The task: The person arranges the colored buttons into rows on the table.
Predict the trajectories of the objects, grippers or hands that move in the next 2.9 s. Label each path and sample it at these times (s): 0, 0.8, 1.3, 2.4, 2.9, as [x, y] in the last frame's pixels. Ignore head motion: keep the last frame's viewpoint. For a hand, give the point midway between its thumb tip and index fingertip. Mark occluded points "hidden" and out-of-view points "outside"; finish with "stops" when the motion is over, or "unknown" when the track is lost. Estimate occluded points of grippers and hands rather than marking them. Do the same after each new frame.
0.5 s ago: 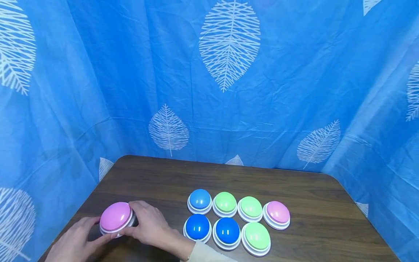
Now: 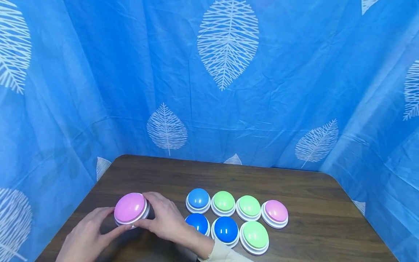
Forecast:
pink button with white base: [131, 210] [170, 203] [194, 205] [241, 218] [266, 227]
left hand: [124, 220] [165, 211] [189, 212] [236, 223] [259, 234]
right hand: [136, 211] [176, 205] [201, 208] [248, 223] [272, 233]

